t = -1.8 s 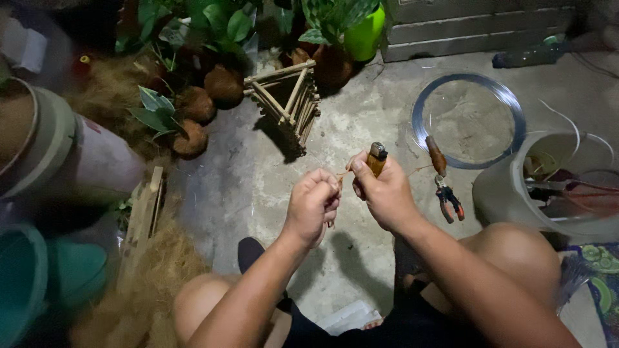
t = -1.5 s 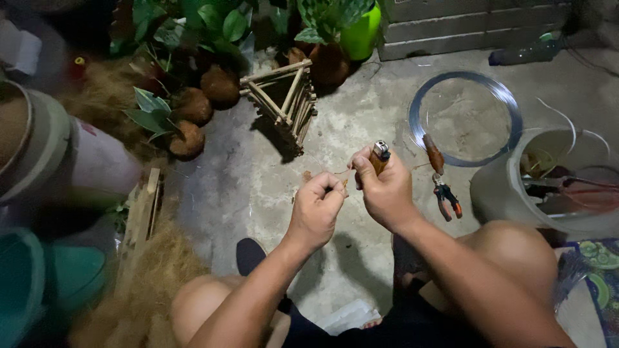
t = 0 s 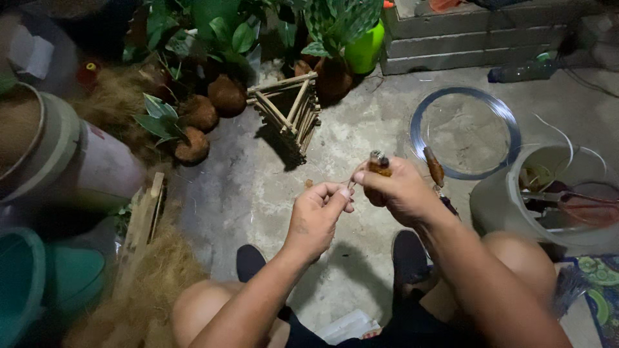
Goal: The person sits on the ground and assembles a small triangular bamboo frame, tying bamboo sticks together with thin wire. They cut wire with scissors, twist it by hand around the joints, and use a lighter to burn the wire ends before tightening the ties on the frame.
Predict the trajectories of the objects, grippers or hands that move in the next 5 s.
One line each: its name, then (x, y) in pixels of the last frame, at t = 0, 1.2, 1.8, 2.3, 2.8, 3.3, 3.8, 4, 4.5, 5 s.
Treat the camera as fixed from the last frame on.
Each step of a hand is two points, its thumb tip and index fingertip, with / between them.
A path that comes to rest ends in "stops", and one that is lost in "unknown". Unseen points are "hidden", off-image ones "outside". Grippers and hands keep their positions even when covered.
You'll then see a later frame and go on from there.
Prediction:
orange lighter: (378, 169) (346, 191) (375, 160) (389, 152) (398, 154) (400, 149) (381, 160) (373, 157) (357, 178) (349, 182)
length of thin brown cord: (350, 185) (325, 199) (338, 185) (357, 183) (360, 185) (358, 185) (348, 172) (323, 155) stops
left hand: (347, 191)/(352, 196) (319, 174)/(322, 181) (328, 180)/(331, 189) (349, 190)/(356, 193) (353, 194)/(358, 194) (353, 194)/(357, 194) (343, 182)/(346, 185) (319, 169)/(323, 170) stops
right hand: (361, 172)/(357, 174) (331, 195)/(333, 192) (350, 169)/(345, 169) (374, 161)/(369, 167) (381, 159)/(381, 167) (380, 158)/(380, 160) (378, 142)/(374, 146) (368, 155)/(361, 144) (363, 157)/(350, 182) (353, 164)/(343, 184)

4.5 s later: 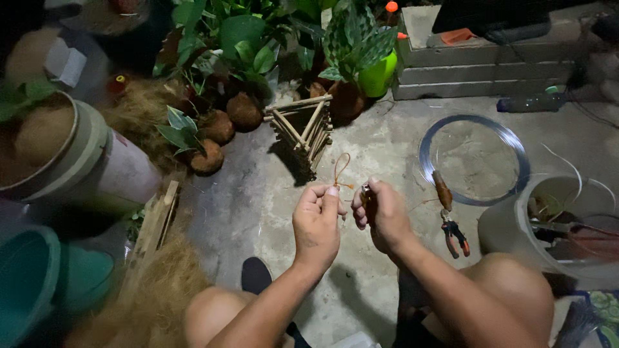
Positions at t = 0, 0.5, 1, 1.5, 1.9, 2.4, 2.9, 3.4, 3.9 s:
orange lighter: (368, 200) (361, 204) (361, 208) (360, 206) (360, 206) (405, 181) (413, 177) (393, 166) (411, 174)
length of thin brown cord: (339, 179) (338, 178) (340, 180) (341, 179) (343, 180) (351, 192) (363, 204) (354, 184) (369, 194)
left hand: (333, 190)/(337, 193) (334, 189)/(338, 192) (335, 192)/(340, 194) (335, 193)/(340, 194) (336, 194)/(341, 195) (340, 211)/(347, 215) (354, 223)/(358, 225) (344, 200)/(344, 198) (357, 207)/(360, 204)
right hand: (374, 180)/(361, 203) (365, 186)/(354, 205) (365, 187)/(354, 207) (362, 188)/(354, 208) (363, 190)/(354, 209) (428, 161)/(393, 180) (430, 161)/(399, 171) (398, 173)/(386, 167) (393, 184)/(385, 177)

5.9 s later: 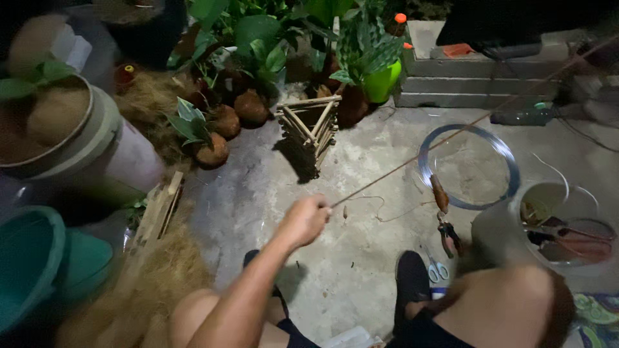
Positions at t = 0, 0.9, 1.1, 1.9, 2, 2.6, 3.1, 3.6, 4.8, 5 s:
orange lighter: hidden (500, 164) (463, 187) (406, 233) stops
length of thin brown cord: (455, 133) (346, 193) (319, 207) (335, 207) (338, 207) (352, 207) (384, 213) (390, 202) (384, 232) (388, 225)
triangular bamboo frame: (310, 115) (310, 115) (310, 115) (310, 115) (310, 115) (310, 115) (313, 114) (310, 100) (379, 240) (335, 208)
left hand: (329, 210)/(327, 214) (212, 223)/(209, 224) (197, 226)/(192, 226) (304, 209)/(307, 202) (311, 196)/(311, 191) (299, 156)/(297, 159) (314, 120)/(297, 128) (297, 108)/(295, 115) (365, 203)/(361, 182) (324, 193)/(320, 177)
right hand: (586, 10)/(582, 30) (475, 152)/(472, 156) (443, 178)/(440, 181) (378, 194)/(384, 195) (353, 178)/(349, 176) (368, 173)/(361, 178) (399, 184)/(393, 189) (411, 174)/(405, 174) (371, 198)/(361, 193) (390, 183)/(381, 165)

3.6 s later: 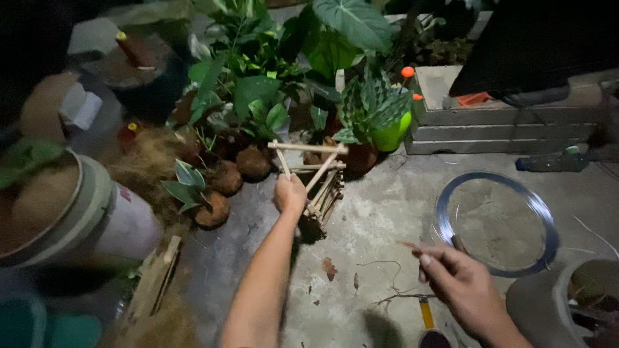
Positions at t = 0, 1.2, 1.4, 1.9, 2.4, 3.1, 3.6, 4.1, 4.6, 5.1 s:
length of thin brown cord: (402, 295) outside (401, 342) (380, 310) (363, 295) (414, 345) (398, 342) (340, 293) outside outside
triangular bamboo frame: (306, 164) outside (327, 341) outside (349, 342) (314, 337) outside (205, 318) outside outside
left hand: (293, 170)/(291, 176) (367, 336)/(362, 301) (316, 309)/(312, 281) (340, 313)/(346, 299) (361, 313)/(359, 312) (317, 294)/(315, 279) (328, 305)/(328, 286) (252, 270)/(251, 246) (324, 300)/(323, 282) (283, 285)/(285, 270)
right hand: (427, 260)/(419, 256) (376, 308)/(364, 297) (400, 288)/(388, 260) (391, 296)/(382, 286) (380, 298)/(373, 293) (461, 309)/(451, 301) (428, 298)/(424, 293) (551, 275)/(553, 272) (398, 293)/(394, 292) (344, 307)/(344, 316)

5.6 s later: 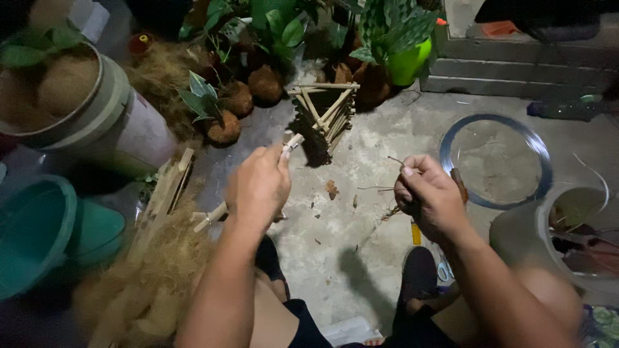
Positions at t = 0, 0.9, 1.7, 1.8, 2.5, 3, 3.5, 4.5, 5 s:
length of thin brown cord: (385, 217) (375, 240) (373, 241) (373, 242) (375, 242) (376, 245) (376, 244) (381, 240) (381, 236)
triangular bamboo frame: (247, 191) (333, 243) (331, 245) (331, 245) (326, 236) (329, 242) (332, 245) (320, 245) (318, 243)
left hand: (285, 156)/(283, 152) (358, 199)/(361, 198) (363, 195)/(355, 207) (363, 197)/(355, 210) (367, 205)/(361, 210) (367, 209)/(362, 213) (370, 204)/(366, 208) (375, 241)/(368, 239) (369, 223)/(365, 222)
right hand: (408, 170)/(404, 172) (377, 202)/(376, 201) (373, 205)/(371, 204) (373, 207)/(371, 204) (377, 217)/(377, 220) (379, 215)/(373, 216) (381, 215)/(377, 216) (373, 217)/(380, 217) (381, 210)/(378, 213)

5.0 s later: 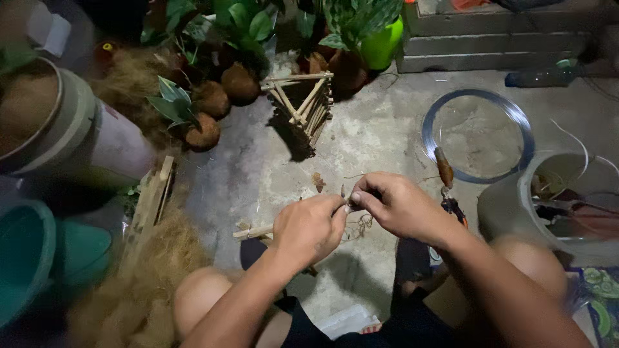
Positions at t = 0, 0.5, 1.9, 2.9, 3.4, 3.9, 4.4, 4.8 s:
length of thin brown cord: (359, 223) (359, 224) (357, 234) (334, 261) (330, 252) (336, 253) (345, 253) (339, 254)
triangular bamboo frame: (295, 237) (300, 239) (292, 248) (282, 273) (281, 276) (285, 276) (290, 285) (287, 283)
left hand: (344, 211)/(341, 211) (351, 209)/(349, 208) (342, 203)/(336, 200) (312, 226)/(309, 221) (307, 223)/(305, 216) (312, 223)/(307, 214) (317, 238)/(315, 233) (320, 241)/(318, 234)
right hand: (356, 197)/(354, 200) (358, 198)/(357, 197) (350, 193)/(348, 193) (336, 234)/(339, 229) (329, 239)/(327, 234) (338, 239)/(334, 237) (335, 226)/(335, 229) (324, 225)/(324, 221)

